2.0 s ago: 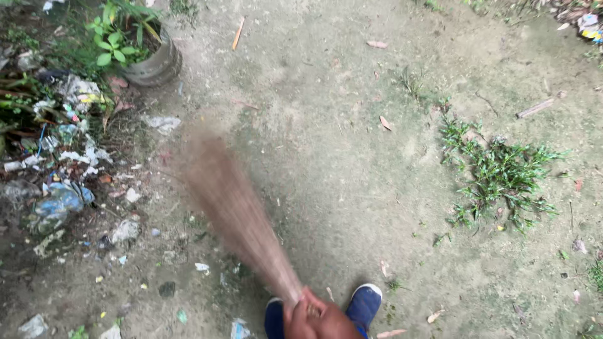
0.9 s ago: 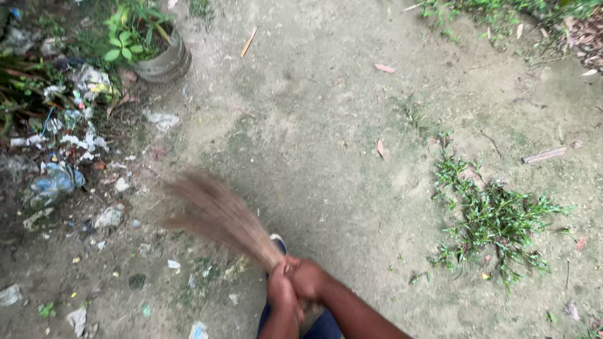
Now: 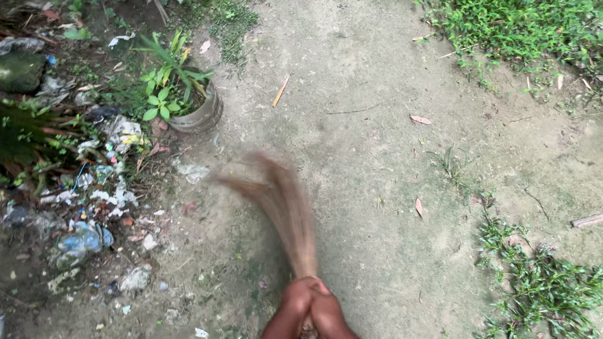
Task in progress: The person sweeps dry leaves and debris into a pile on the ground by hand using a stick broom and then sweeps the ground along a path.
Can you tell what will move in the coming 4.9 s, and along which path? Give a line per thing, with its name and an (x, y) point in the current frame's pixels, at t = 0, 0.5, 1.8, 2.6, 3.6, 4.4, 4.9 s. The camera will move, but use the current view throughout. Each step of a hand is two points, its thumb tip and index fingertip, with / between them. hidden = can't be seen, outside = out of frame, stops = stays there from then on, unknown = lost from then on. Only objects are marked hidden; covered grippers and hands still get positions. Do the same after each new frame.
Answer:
stick broom: (290, 218) (277, 172) (392, 92) (321, 54) (301, 24) outside (357, 0)
left hand: (311, 278)/(315, 280) (306, 246)/(307, 244) (358, 144)/(363, 146) (296, 98)/(302, 99) (310, 69)/(311, 76) (315, 29)/(318, 33) (322, 14)/(325, 24)
right hand: (309, 288)/(311, 278) (306, 259)/(310, 244) (353, 154)/(366, 155) (292, 118)/(307, 117) (306, 74)/(311, 76) (311, 29)/(323, 32) (314, 33)/(325, 44)

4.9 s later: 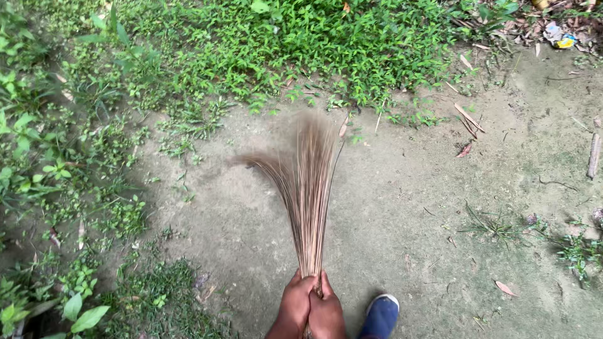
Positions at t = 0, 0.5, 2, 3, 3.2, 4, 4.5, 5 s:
stick broom: (308, 202) (376, 214) (354, 200) (420, 190) (470, 233) (540, 249) (485, 168) (493, 193)
left hand: (311, 278)/(314, 271) (373, 279)/(379, 278) (315, 236)/(317, 238) (378, 261)/(380, 257) (398, 284)/(405, 278) (460, 287)/(467, 282) (460, 218)/(461, 225) (434, 211)/(438, 212)
right hand: (312, 288)/(323, 273) (361, 273)/(369, 263) (312, 240)/(317, 235) (378, 271)/(390, 265) (380, 286)/(395, 286) (444, 288)/(454, 291) (466, 222)/(470, 225) (425, 214)/(433, 222)

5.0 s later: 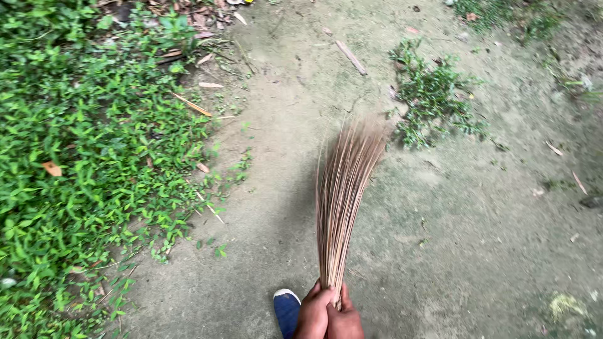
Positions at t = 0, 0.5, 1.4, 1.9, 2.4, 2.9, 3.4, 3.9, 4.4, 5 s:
stick broom: (342, 207) (231, 159) (300, 107) (309, 118) (366, 92) (284, 33) (342, 60) outside (394, 16) outside
left hand: (330, 287)/(332, 272) (289, 252)/(280, 238) (332, 186)/(327, 176) (334, 169)/(334, 166) (359, 146)/(361, 140) (324, 98)/(322, 96) (343, 89)/(351, 95) (337, 24)/(333, 26) (379, 51)/(381, 57) (404, 19)/(403, 21)
right hand: (328, 295)/(338, 278) (293, 264)/(295, 238) (332, 205)/(335, 187) (341, 160)/(342, 156) (352, 153)/(364, 149) (331, 86)/(333, 80) (334, 89)/(343, 97) (340, 20)/(339, 20) (380, 47)/(386, 52) (393, 49)/(403, 49)

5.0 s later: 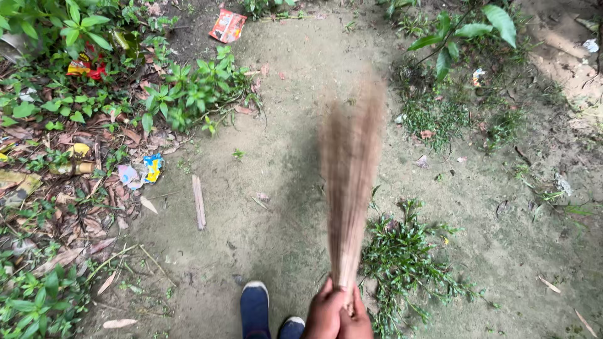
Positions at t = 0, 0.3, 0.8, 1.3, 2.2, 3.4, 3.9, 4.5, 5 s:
stick broom: (349, 193) (330, 198) (306, 147) (285, 121) (187, 204) hidden hidden hidden hidden
left hand: (342, 289)/(343, 272) (332, 261)/(338, 258) (299, 233)/(304, 220) (298, 172)/(304, 172) (266, 247)/(266, 238) outside unknown
right hand: (338, 302)/(351, 281) (328, 267)/(332, 257) (298, 248)/(314, 232) (300, 175)/(299, 177) (265, 249)/(261, 238) outside unknown

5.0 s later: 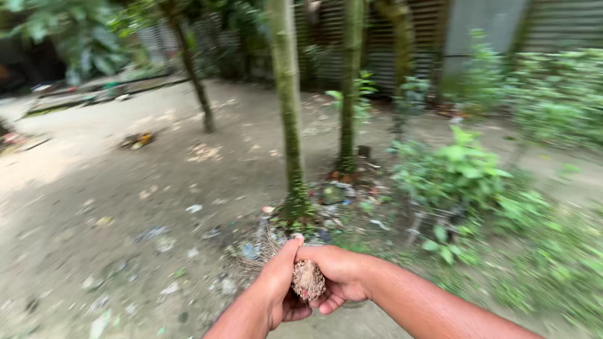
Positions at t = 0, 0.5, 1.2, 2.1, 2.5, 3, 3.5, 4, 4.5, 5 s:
stick broom: (300, 268) (221, 191) (221, 139) (238, 101) (264, 89) (285, 83) (302, 76) (318, 80) (318, 90) (340, 96)
left hand: (299, 238)/(319, 269) (225, 173)/(234, 185) (225, 132)/(228, 138) (242, 99)/(243, 105) (265, 90)/(268, 96) (285, 88)/(288, 94) (301, 80)/(302, 87) (317, 87)/(316, 92) (316, 95)/(316, 99) (331, 95)/(333, 99)
right hand: (294, 250)/(296, 281) (221, 176)/(218, 191) (221, 133)/(218, 140) (239, 98)/(235, 102) (262, 89)/(260, 92) (278, 80)/(278, 83) (296, 76)/(298, 78) (313, 86)/(312, 88) (312, 94)/(311, 95) (330, 100)/(329, 101)

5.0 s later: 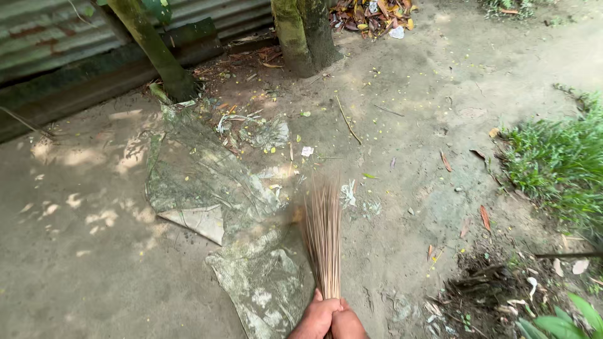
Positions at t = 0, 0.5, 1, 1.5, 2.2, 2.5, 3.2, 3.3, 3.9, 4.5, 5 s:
stick broom: (323, 245) (291, 243) (305, 183) (268, 218) (198, 218) (242, 196) (260, 175) (258, 161) (266, 149) (224, 120) (243, 90)
yellow-orange dry leaf: (297, 216) (303, 88) (296, 88) stops
left hand: (338, 302)/(334, 288) (333, 266)/(322, 263) (324, 243)/(315, 238) (301, 251)/(303, 252) (233, 239)/(235, 238) (248, 240)/(250, 236) (257, 213)/(263, 211) (252, 207)/(257, 200) (269, 172)/(272, 172) (245, 144)/(247, 146) (234, 131)/(239, 128)
right hand: (327, 303)/(319, 299) (323, 277)/(314, 274) (322, 255)/(326, 241) (291, 255)/(290, 248) (232, 247)/(230, 242) (247, 251)/(255, 240) (259, 224)/(270, 217) (258, 223)/(273, 212) (273, 192)/(279, 189) (244, 150)/(244, 152) (233, 143)/(249, 139)

